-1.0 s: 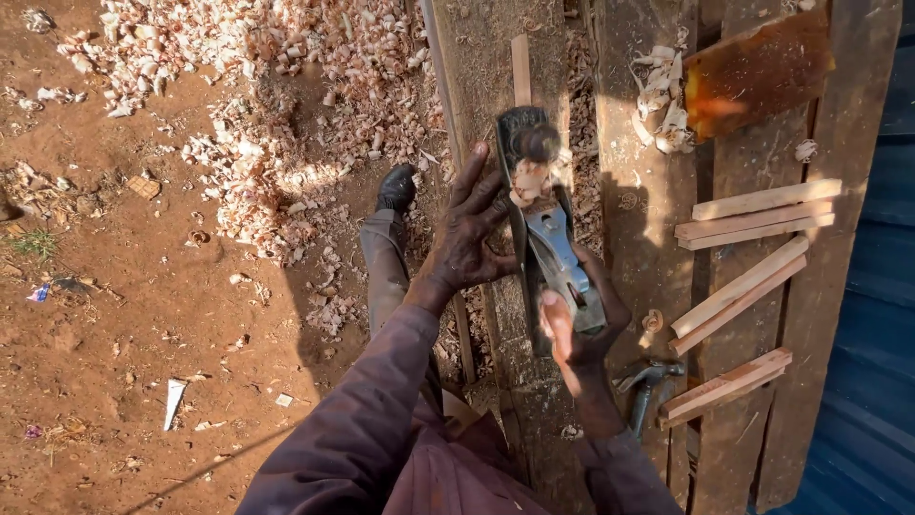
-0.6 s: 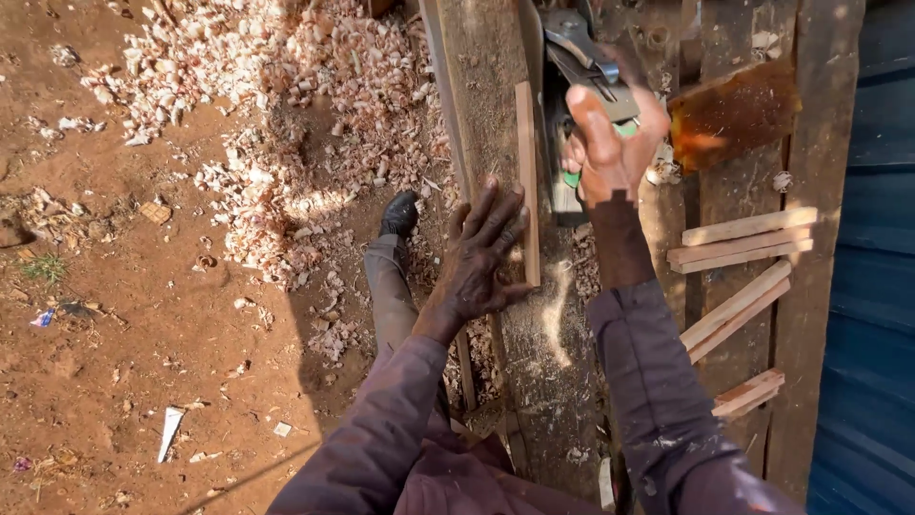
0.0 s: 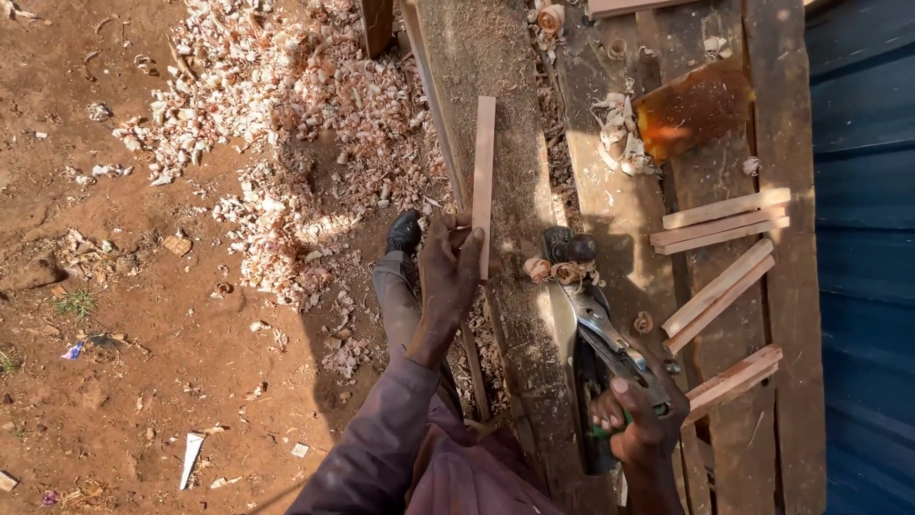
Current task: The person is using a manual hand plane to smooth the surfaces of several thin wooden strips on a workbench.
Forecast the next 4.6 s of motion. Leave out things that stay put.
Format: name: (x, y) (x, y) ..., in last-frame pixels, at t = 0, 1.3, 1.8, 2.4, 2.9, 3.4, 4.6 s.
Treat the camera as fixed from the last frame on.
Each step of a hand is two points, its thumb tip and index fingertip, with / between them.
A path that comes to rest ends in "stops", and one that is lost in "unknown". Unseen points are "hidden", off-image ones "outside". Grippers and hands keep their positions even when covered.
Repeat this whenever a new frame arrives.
metal hand plane: (600, 348) (544, 322) (542, 134) (517, 273) (542, 140) (531, 235) (520, 301)
thin wooden strip: (483, 186) (500, 180) (501, 191) (487, 188) (496, 200) (495, 189) (485, 188)
left hand: (479, 229)/(474, 217) (466, 222)/(493, 204) (495, 202)/(489, 239) (476, 249)/(474, 238) (489, 208)/(478, 248) (478, 206)/(496, 212) (446, 267)/(449, 243)
right hand: (620, 381)/(635, 335) (565, 373)/(574, 322) (566, 148)/(578, 108) (554, 292)/(559, 259) (565, 155)/(578, 166) (557, 268)/(562, 227) (554, 345)/(557, 298)

